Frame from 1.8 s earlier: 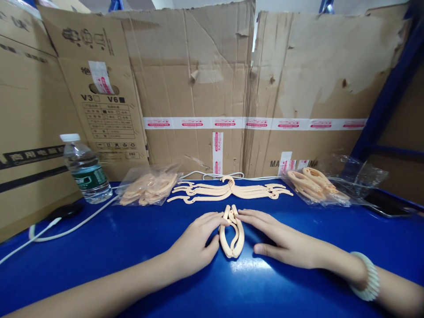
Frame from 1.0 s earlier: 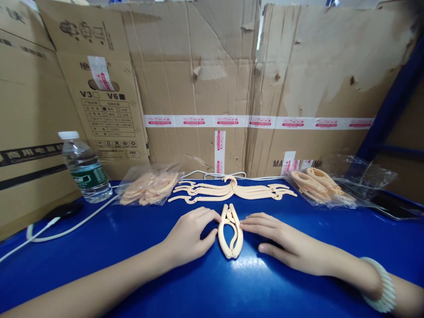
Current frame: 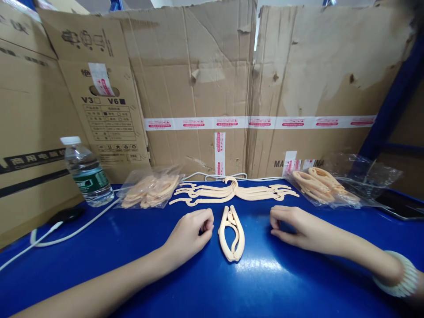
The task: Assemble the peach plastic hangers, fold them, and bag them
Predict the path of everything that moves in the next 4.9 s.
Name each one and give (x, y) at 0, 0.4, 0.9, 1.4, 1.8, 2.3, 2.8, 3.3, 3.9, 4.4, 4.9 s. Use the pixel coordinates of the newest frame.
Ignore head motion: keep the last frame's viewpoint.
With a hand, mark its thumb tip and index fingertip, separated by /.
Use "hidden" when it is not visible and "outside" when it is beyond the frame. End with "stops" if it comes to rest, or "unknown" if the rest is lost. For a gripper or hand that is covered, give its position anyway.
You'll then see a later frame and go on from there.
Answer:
peach plastic folding hanger: (234, 196) (234, 196) (234, 196) (234, 196) (240, 199) (250, 170) (236, 194) (234, 190) (234, 189) (240, 212) (234, 228)
left hand: (207, 227)/(206, 232) (211, 218)/(209, 223) (207, 217)/(212, 223) (209, 222)/(215, 229) (209, 217)/(214, 224) (204, 203)/(203, 199) (215, 215)/(216, 200) (211, 208)/(210, 204) (212, 207)/(214, 198) (214, 206)/(209, 194) (224, 218)/(215, 197)
right hand: (274, 231)/(280, 235) (270, 228)/(283, 232) (272, 218)/(261, 207) (270, 216)/(265, 198) (274, 206)/(276, 211) (281, 193)/(279, 193) (272, 212)/(272, 215) (289, 202)/(274, 201) (280, 198)/(276, 180) (285, 191)/(279, 188) (259, 234)/(245, 222)

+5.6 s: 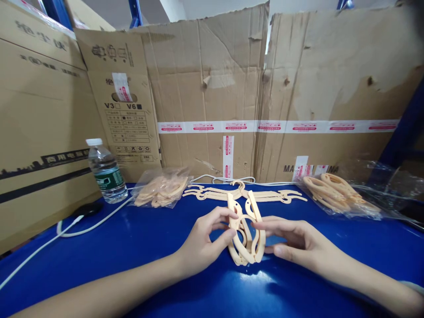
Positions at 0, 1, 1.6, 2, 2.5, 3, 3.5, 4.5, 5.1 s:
peach plastic folding hanger: (238, 240) (238, 240) (238, 240) (238, 240) (237, 231) (236, 230) (232, 227) stops
peach plastic folding hanger: (246, 230) (247, 234) (248, 231) (248, 229) (261, 222) (263, 233) (257, 230) (256, 226) (257, 224)
left hand: (236, 231)/(238, 221) (240, 233)/(239, 218) (237, 230)/(234, 227) (236, 229)/(229, 226) (231, 242)/(243, 226) (238, 257)/(256, 246) (235, 248)/(247, 240) stops
right hand: (273, 249)/(255, 227) (272, 261)/(254, 238) (273, 259)/(252, 234) (274, 255)/(252, 229) (274, 231)/(258, 218) (273, 252)/(256, 222) (268, 248)/(253, 223) (271, 248)/(252, 235) (272, 249)/(253, 235)

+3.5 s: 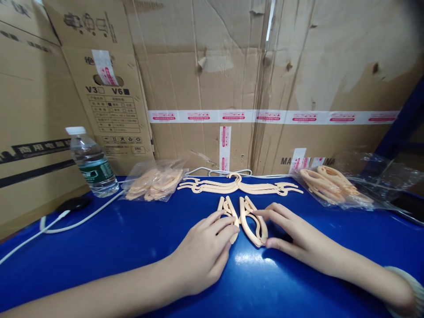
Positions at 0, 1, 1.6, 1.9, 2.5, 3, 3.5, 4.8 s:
peach plastic folding hanger: (238, 188) (238, 188) (238, 188) (238, 188) (238, 188) (238, 188) (239, 187) (261, 162)
left hand: (230, 242)/(243, 233) (231, 242)/(244, 234) (228, 243)/(245, 231) (220, 217)/(227, 212) (219, 214)/(208, 217) (219, 214)/(217, 208) (218, 217)/(216, 210) (208, 208)/(211, 213)
right hand: (264, 241)/(250, 216) (268, 241)/(248, 229) (268, 242)/(249, 228) (270, 239)/(252, 225) (275, 214)/(287, 225) (281, 202)/(272, 189) (276, 205)/(270, 191) (292, 187)/(288, 185)

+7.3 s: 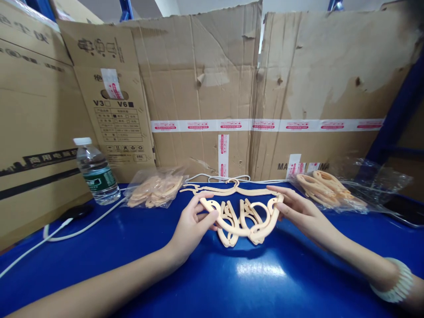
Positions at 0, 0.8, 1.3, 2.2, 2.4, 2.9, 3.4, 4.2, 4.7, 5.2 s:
peach plastic folding hanger: (228, 226) (228, 226) (228, 226) (228, 226) (228, 226) (228, 226) (226, 223) (219, 221) stops
peach plastic folding hanger: (252, 223) (252, 223) (252, 223) (252, 223) (252, 223) (252, 223) (252, 223) (241, 219) stops
peach plastic folding hanger: (243, 225) (246, 226) (248, 226) (250, 224) (247, 234) (280, 216) (272, 220) (263, 219) stops
left hand: (222, 212)/(214, 196) (234, 230)/(234, 219) (238, 239)/(241, 222) (239, 242)/(240, 220) (239, 248)/(244, 224) (231, 241)/(236, 220) (243, 280)/(254, 238) (230, 259)/(239, 221) (217, 239)/(231, 217) (216, 221)/(220, 206)
right hand: (275, 203)/(265, 189) (264, 241)/(246, 221) (264, 244)/(247, 221) (267, 239)/(256, 229) (267, 248)/(252, 238) (275, 213)/(268, 212) (275, 242)/(263, 214) (264, 240)/(257, 206) (267, 243)/(251, 213) (268, 234)/(253, 212)

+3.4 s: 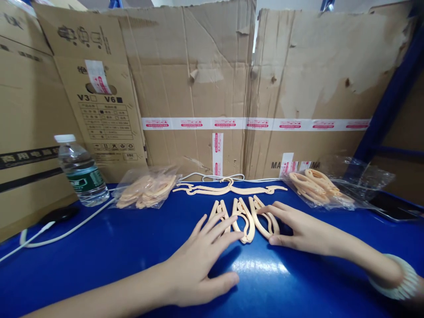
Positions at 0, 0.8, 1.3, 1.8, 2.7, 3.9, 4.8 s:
peach plastic folding hanger: (219, 223) (212, 221) stops
peach plastic folding hanger: (243, 221) (234, 218) stops
peach plastic folding hanger: (265, 219) (256, 218) (255, 218) (255, 218) (258, 222) stops
peach plastic folding hanger: (231, 189) (231, 189) (231, 189) (231, 189) (231, 189) (231, 190) (253, 165)
left hand: (235, 280)/(247, 237) (223, 259)/(232, 220) (210, 240)/(224, 217) (209, 221)/(213, 206) (206, 215)/(207, 211) (206, 212)/(208, 213) (200, 207)/(200, 198)
right hand: (268, 240)/(256, 213) (257, 239)/(250, 205) (260, 242)/(244, 212) (261, 233)/(247, 211) (265, 207)/(260, 209) (266, 202)/(259, 192) (279, 187)/(278, 186)

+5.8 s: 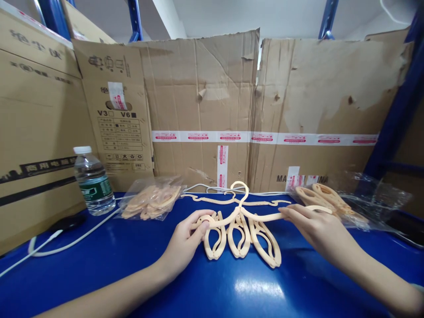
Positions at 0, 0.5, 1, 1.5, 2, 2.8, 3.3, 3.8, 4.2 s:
peach plastic folding hanger: (239, 210) (237, 205) (242, 223) (240, 241) (241, 246) (247, 251) (289, 235) stops
left hand: (211, 220)/(215, 214) (212, 220)/(213, 212) (215, 224)/(211, 216) (223, 231)/(211, 212) (230, 242)/(226, 236) (231, 265)/(244, 235) (226, 259)/(239, 231) (224, 262)/(240, 237) (244, 303)/(250, 250)
right hand: (294, 216)/(281, 214) (280, 218)/(272, 204) (282, 213)/(272, 207) (265, 235)/(267, 231) (261, 259)/(243, 240) (268, 255)/(248, 240) (284, 219)/(284, 230) (284, 234)/(285, 235) (290, 284)/(265, 228)

